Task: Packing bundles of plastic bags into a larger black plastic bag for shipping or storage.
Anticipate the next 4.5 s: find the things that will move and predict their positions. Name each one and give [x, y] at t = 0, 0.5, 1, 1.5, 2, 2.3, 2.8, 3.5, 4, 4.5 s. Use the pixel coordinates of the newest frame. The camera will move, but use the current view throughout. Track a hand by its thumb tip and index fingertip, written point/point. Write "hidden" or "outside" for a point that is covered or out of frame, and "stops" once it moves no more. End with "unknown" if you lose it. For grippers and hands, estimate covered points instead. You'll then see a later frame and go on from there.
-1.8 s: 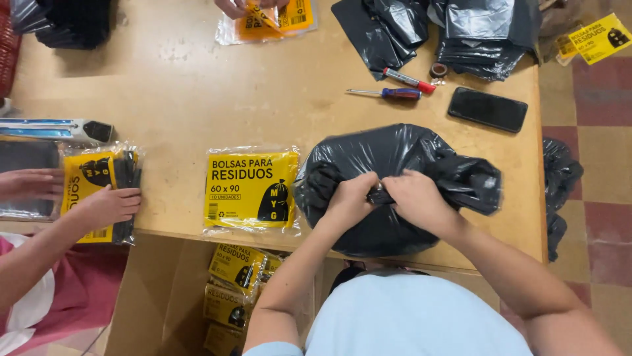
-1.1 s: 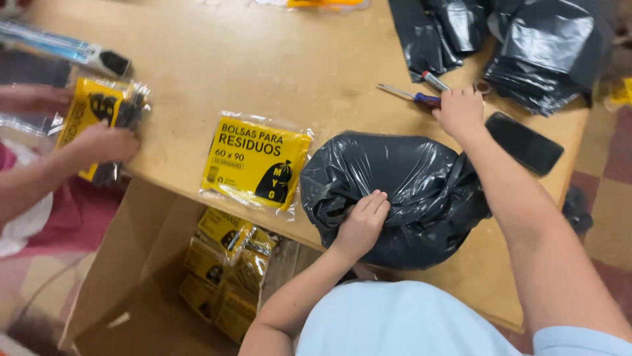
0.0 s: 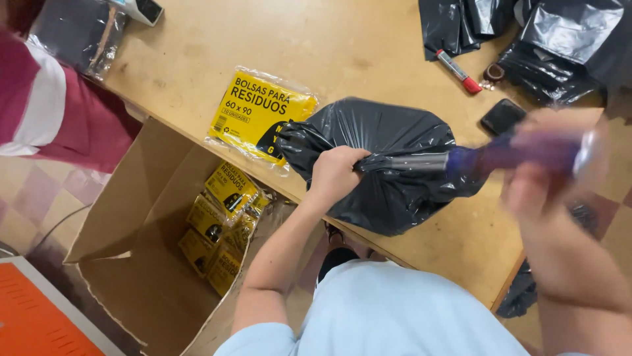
screwdriver with blue and red handle: [484, 158] [498, 68] [432, 89] stops
left hand: [360, 166]/[369, 155] [357, 165]/[366, 160] [356, 171]/[367, 161] [361, 166]/[367, 162] [360, 167]/[374, 153] [347, 165]/[348, 161] [341, 158]/[342, 157] [347, 157]/[331, 158] [340, 159]/[329, 164] [326, 162]/[323, 167]
right hand: [543, 169]/[533, 137] [530, 78]/[538, 71] [454, 99]/[455, 96] [507, 161]/[511, 162] [405, 169]/[402, 169] [389, 171]/[398, 162] [404, 174]/[399, 166] [387, 169]/[401, 178] [383, 171]/[398, 180] [401, 160]/[403, 173]

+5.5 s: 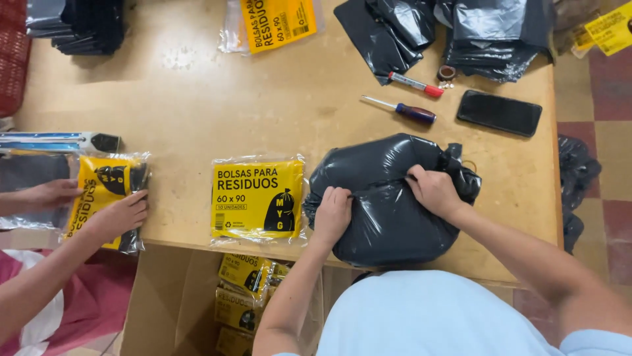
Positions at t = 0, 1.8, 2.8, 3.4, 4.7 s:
large filled black plastic bag: [385, 201] [382, 212] [368, 212] [361, 212] [354, 215]
left hand: [350, 197]/[348, 198] [356, 229]/[334, 240] [406, 222]/[396, 242] [347, 223]/[347, 222] [359, 224]/[351, 219]
right hand: [408, 178]/[411, 175] [421, 198]/[423, 200] [320, 209]/[337, 213] [361, 215]/[356, 215] [354, 216]/[359, 212]

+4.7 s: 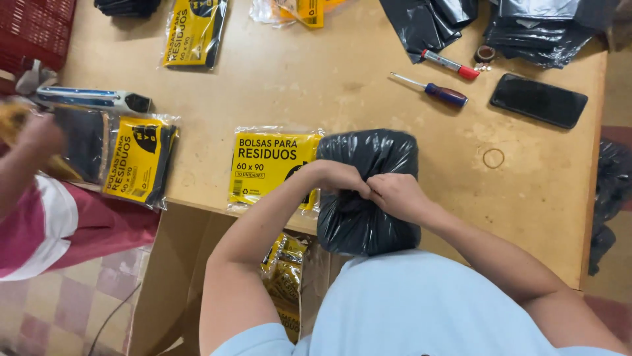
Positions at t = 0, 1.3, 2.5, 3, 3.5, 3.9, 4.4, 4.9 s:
left hand: [371, 200]/[365, 197] [361, 193]/[347, 202] [357, 207]/[346, 217] [375, 206]/[365, 211] [383, 155]/[370, 164] [365, 187]/[372, 175] [366, 194]/[363, 184] [350, 168]/[350, 180]
right hand: [368, 194]/[373, 190] [375, 170]/[393, 160] [393, 163]/[411, 156] [378, 140]/[393, 153] [379, 169]/[373, 163] [375, 177]/[376, 181] [364, 190]/[368, 189] [371, 180]/[374, 175]

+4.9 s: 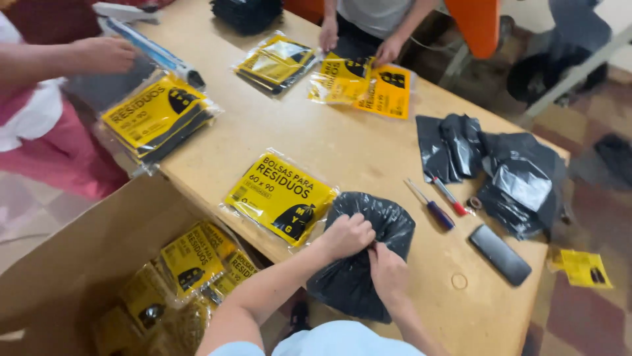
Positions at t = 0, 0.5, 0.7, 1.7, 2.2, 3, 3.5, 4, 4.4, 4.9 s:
marker with red cap: [448, 196] [448, 196] [448, 196] [397, 315] outside [351, 340] [345, 340] [418, 331] [401, 316] [403, 272]
red marker cap: [459, 209] [459, 209] [459, 209] [365, 324] outside [361, 265] [358, 259] [355, 302] [357, 312] [371, 287]
left hand: [366, 230]/[361, 240] [355, 221]/[353, 225] [327, 223]/[328, 221] [373, 340]/[369, 326] outside [365, 283]/[366, 285] [361, 275]/[365, 281] [367, 330]/[373, 319] [373, 338]/[372, 335] [387, 296]/[379, 296]
right hand: [371, 250]/[374, 248] [374, 282]/[382, 291] [426, 253]/[429, 253] [386, 322]/[393, 317] outside [343, 338]/[351, 325] [339, 337]/[344, 325] [409, 331]/[408, 321] [392, 314]/[392, 311] [395, 273]/[389, 274]

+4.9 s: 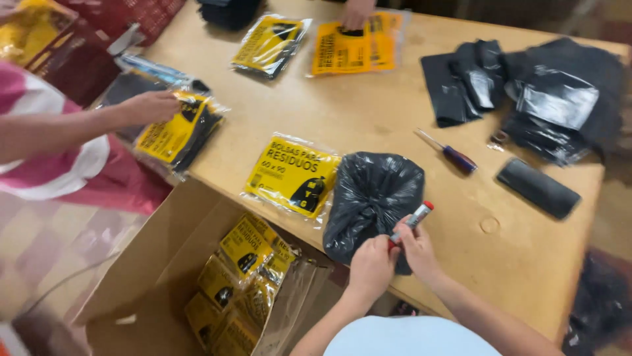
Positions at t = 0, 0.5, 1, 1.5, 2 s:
large filled black plastic bag: [375, 208] [378, 215] [376, 214] [387, 226] outside
marker with red cap: [410, 223] [449, 136] [466, 135] stops
red marker cap: [391, 244] [437, 192] [482, 142] stops
left hand: [394, 249]/[386, 251] [331, 241]/[325, 240] [316, 234]/[329, 235] [332, 251]/[349, 254] outside
right hand: [402, 226]/[397, 228] [449, 138]/[454, 139] [373, 219]/[369, 198] [388, 231]/[383, 216] outside

